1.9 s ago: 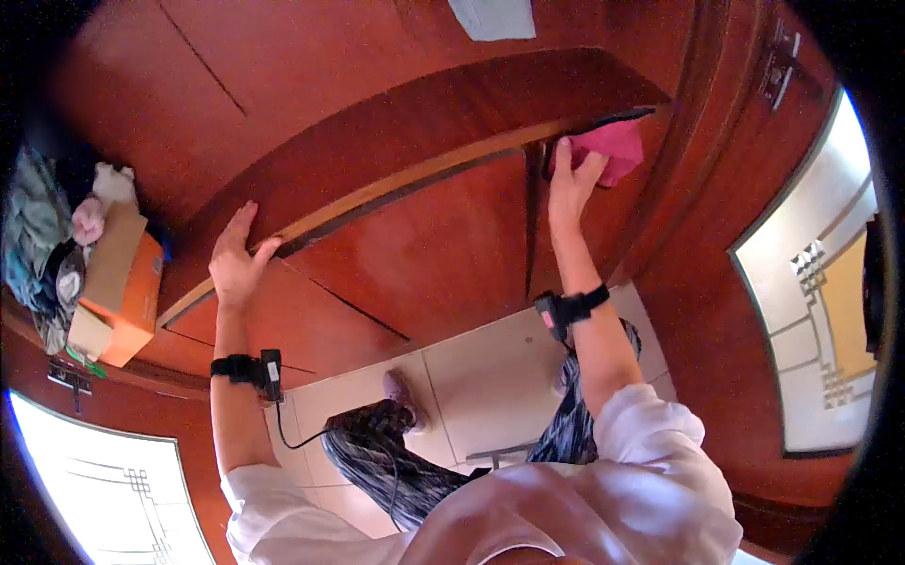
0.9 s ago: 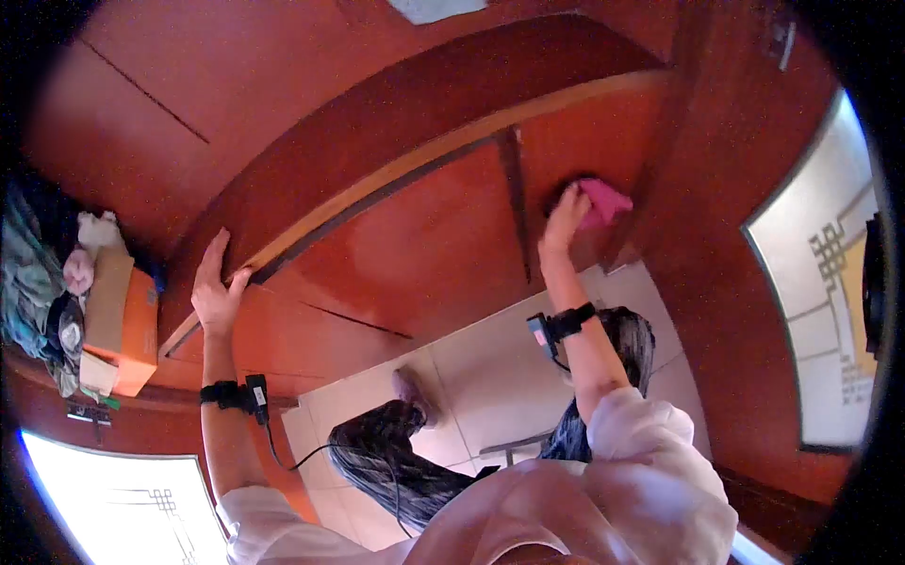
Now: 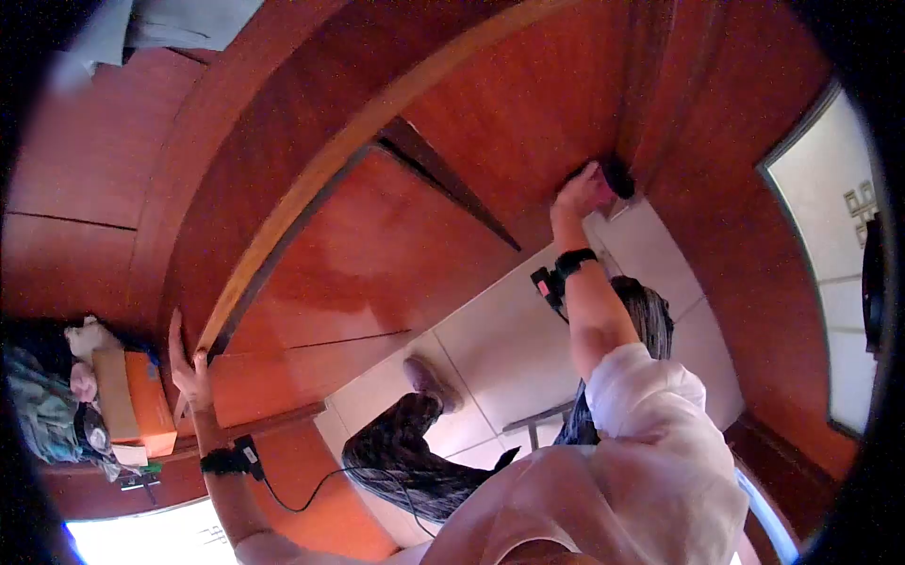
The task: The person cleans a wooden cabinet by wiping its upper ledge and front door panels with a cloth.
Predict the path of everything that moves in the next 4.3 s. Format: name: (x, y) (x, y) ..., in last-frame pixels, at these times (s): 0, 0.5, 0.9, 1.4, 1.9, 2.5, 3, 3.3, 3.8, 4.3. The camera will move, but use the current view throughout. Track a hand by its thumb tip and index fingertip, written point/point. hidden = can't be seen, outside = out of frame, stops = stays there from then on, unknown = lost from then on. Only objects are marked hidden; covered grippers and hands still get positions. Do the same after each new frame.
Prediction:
pink and gray cleaning cloth: (609, 182) (555, 194) (469, 108) (493, 236) (429, 261) (373, 313) (412, 318) (279, 337) (383, 331) (402, 309)
right hand: (588, 158)/(587, 164) (529, 171)/(538, 176) (377, 144)/(434, 101) (457, 230)/(474, 219) (395, 262)/(417, 237) (358, 302)/(353, 297) (421, 312)/(423, 311) (299, 338)/(297, 333) (398, 324)/(397, 320) (416, 302)/(415, 299)

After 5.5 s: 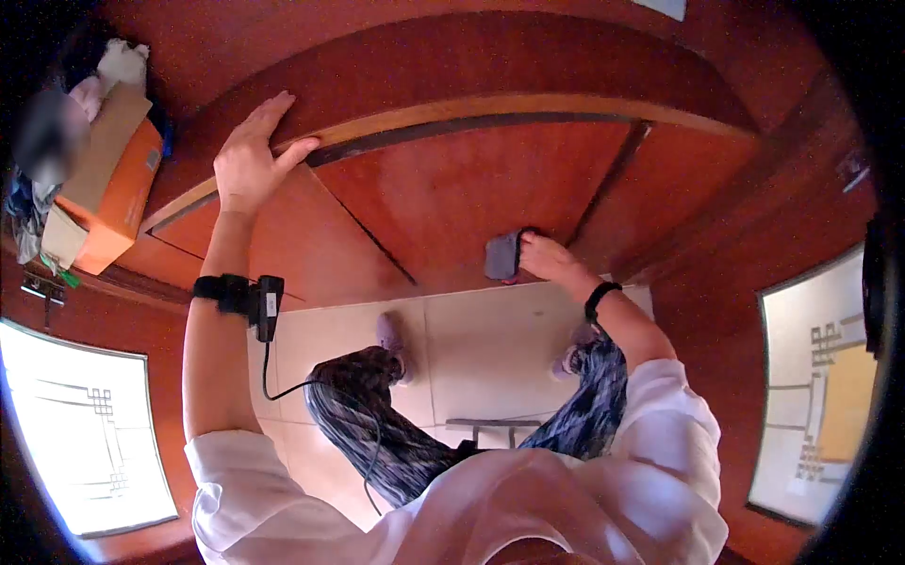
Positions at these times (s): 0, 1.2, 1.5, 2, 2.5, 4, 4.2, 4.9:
pink and gray cleaning cloth: (506, 256) (529, 254) (595, 183) (550, 256) (518, 269) (562, 98) (659, 101) (406, 66)
left hand: (315, 135)/(288, 91) (313, 135)/(290, 91) (315, 131)/(292, 89) (315, 133)/(296, 91) (317, 133)/(294, 91) (313, 143)/(271, 105) (307, 148)/(268, 110) (317, 135)/(274, 95)
right hand: (528, 257)/(526, 257) (542, 236)/(532, 238) (530, 182)/(556, 174) (546, 236)/(542, 236) (539, 252)/(523, 249) (548, 106)/(539, 73) (630, 103)/(627, 78) (370, 87)/(405, 86)

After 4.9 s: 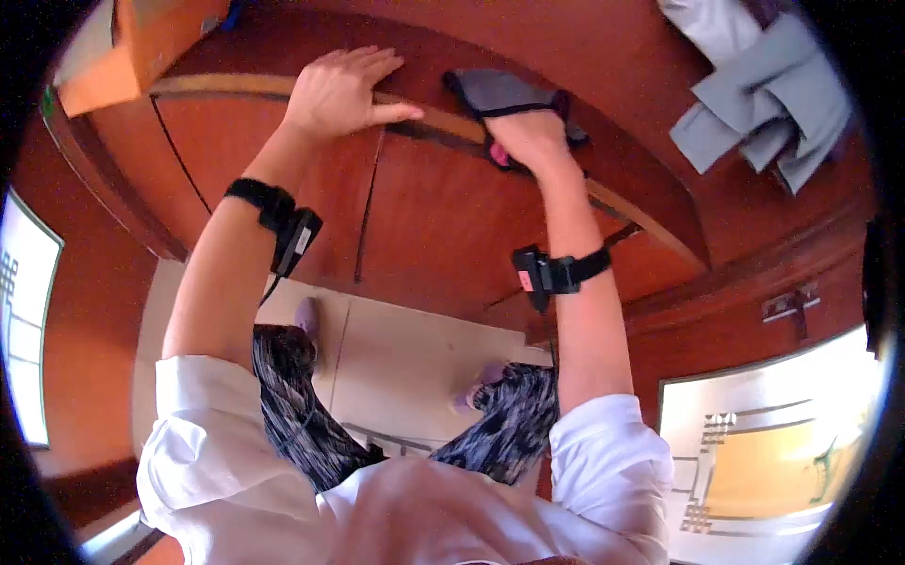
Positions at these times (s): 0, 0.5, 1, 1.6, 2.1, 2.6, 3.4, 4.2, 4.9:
pink and gray cleaning cloth: (512, 105) (619, 174) (646, 169) (503, 107) (676, 222) (634, 192) (600, 252) (302, 218) (332, 76)
left hand: (413, 110)/(394, 50) (412, 110)/(399, 54) (421, 109)/(405, 52) (421, 108)/(407, 52) (421, 108)/(406, 53) (421, 106)/(406, 55) (455, 234)/(463, 179) (282, 181)/(308, 163) (369, 101)/(377, 57)
right hand: (480, 103)/(494, 116) (613, 165)/(613, 172) (625, 152)/(632, 163) (490, 112)/(486, 107) (667, 217)/(659, 227) (625, 190)/(624, 198) (583, 235)/(587, 226) (607, 232)/(611, 219) (577, 159)/(587, 140)

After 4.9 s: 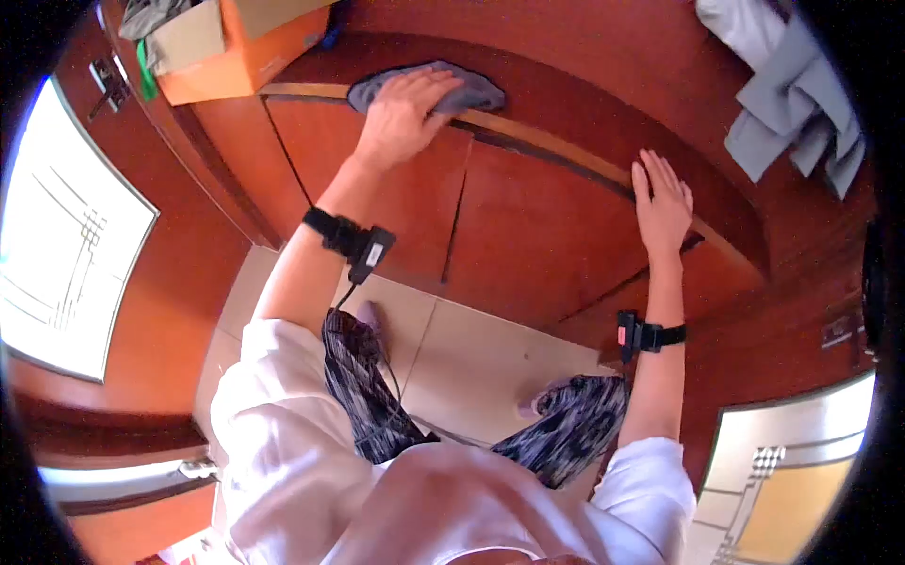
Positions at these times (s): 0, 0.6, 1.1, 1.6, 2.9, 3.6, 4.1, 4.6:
pink and gray cleaning cloth: (427, 89) (417, 45) (418, 62) (384, 64) (340, 127) (373, 216) (336, 109) (358, 217)
left hand: (459, 111)/(464, 75) (429, 50)/(429, 33) (411, 75)/(411, 54) (380, 67)/(374, 49) (377, 117)/(375, 115) (408, 211)/(404, 217) (379, 113)/(384, 114) (384, 194)/(389, 199)

